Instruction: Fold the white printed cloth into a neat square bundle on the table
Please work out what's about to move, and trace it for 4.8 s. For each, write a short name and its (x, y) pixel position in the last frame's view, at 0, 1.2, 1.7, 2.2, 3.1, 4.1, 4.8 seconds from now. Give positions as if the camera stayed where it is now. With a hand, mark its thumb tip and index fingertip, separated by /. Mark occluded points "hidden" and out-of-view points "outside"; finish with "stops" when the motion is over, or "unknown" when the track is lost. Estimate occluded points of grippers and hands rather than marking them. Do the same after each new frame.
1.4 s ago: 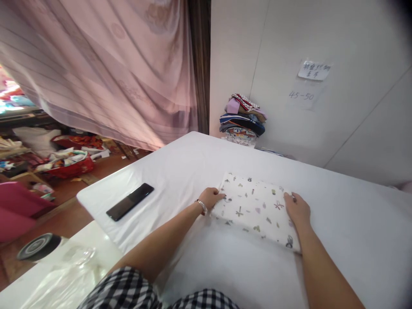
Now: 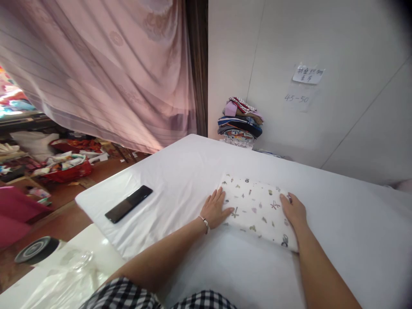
white printed cloth: (254, 211) (254, 209) (254, 209) (256, 208) (252, 205) (242, 206) (244, 202)
left hand: (232, 209)/(226, 193) (227, 173)/(224, 177) (228, 170)/(226, 169) (243, 184)/(239, 176) (229, 180)/(223, 173) (230, 206)/(233, 194) (263, 228)/(269, 223)
right hand: (282, 196)/(287, 194) (282, 196)/(287, 194) (282, 195)/(287, 193) (283, 193)/(284, 188) (287, 201)/(292, 195) (280, 236)/(280, 222) (286, 238)/(288, 226)

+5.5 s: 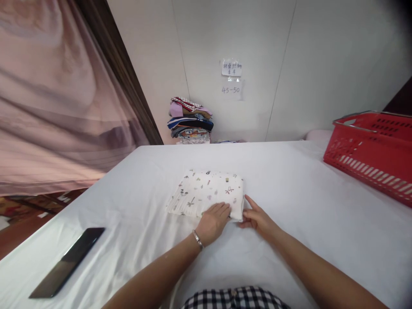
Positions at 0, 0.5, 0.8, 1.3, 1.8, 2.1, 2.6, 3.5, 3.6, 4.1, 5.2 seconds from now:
white printed cloth: (207, 194) (208, 197) (210, 198) (209, 197) (211, 197) (213, 200) stops
left hand: (230, 219)/(234, 211) (202, 217)/(209, 203) (172, 211)/(183, 198) (170, 215)/(179, 197) (180, 206)/(177, 202) (181, 205)/(177, 194) (199, 195)/(192, 183) unknown
right hand: (242, 212)/(246, 197) (241, 213)/(246, 198) (239, 214)/(245, 199) (236, 215)/(244, 198) (244, 209)/(253, 189) (248, 215)/(251, 193) (251, 215)/(249, 195) (227, 183)/(230, 174) (235, 178)/(236, 172) (240, 178)/(239, 181) (241, 183)/(240, 185)

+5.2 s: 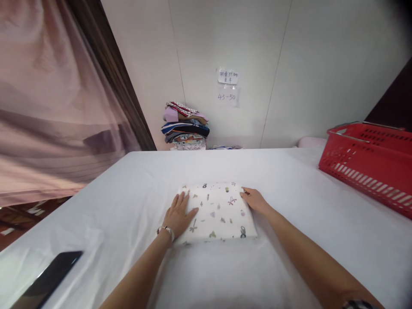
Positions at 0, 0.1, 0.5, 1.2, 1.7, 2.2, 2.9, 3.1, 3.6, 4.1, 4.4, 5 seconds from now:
white printed cloth: (214, 211) (214, 211) (214, 212) (212, 212) (211, 213) (211, 214) (211, 213) (211, 213) (212, 214) (211, 216) (209, 218) (207, 218)
right hand: (241, 194)/(240, 196) (242, 198)/(241, 199) (243, 206)/(246, 206) (252, 236)/(248, 217) (259, 240)/(249, 220) (258, 239)/(255, 227) (262, 238)/(261, 241) (262, 239)/(262, 242) (254, 252)/(244, 229) (252, 254)/(243, 233) (254, 247)/(246, 232) (251, 237)/(254, 238)

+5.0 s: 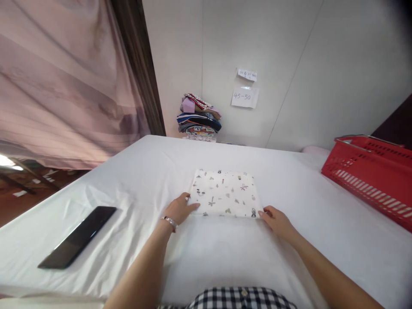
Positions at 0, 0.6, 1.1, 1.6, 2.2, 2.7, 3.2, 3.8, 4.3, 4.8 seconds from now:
left hand: (198, 203)/(190, 197) (198, 200)/(190, 194) (199, 197)/(190, 194) (197, 193)/(190, 191) (188, 188)/(190, 192) unknown
right hand: (261, 211)/(262, 214) (261, 209)/(263, 202) (254, 208)/(256, 196) (213, 216)/(210, 197) (210, 202)/(206, 190) (206, 208)/(192, 200) (204, 213)/(192, 203) (227, 203)/(226, 192) (245, 196)/(244, 187) (246, 222)/(240, 204)

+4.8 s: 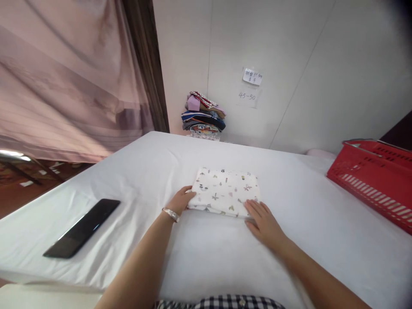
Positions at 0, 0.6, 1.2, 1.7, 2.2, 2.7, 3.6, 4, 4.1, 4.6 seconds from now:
white printed cloth: (225, 191) (224, 190) (232, 187) (236, 202) (234, 201) (235, 200) (228, 200) stops
left hand: (197, 192)/(196, 188) (195, 187)/(194, 185) (191, 180)/(196, 178) (211, 173)/(204, 180) (210, 173)/(203, 181) (199, 181)/(197, 187) (201, 205)/(194, 212) (188, 202)/(188, 210) (190, 207)/(190, 216) (195, 218)/(191, 226)
right hand: (250, 222)/(244, 204) (260, 213)/(248, 198) (275, 193)/(273, 180) (261, 174)/(262, 169) (255, 178)/(255, 172) (232, 196)/(229, 184) unknown

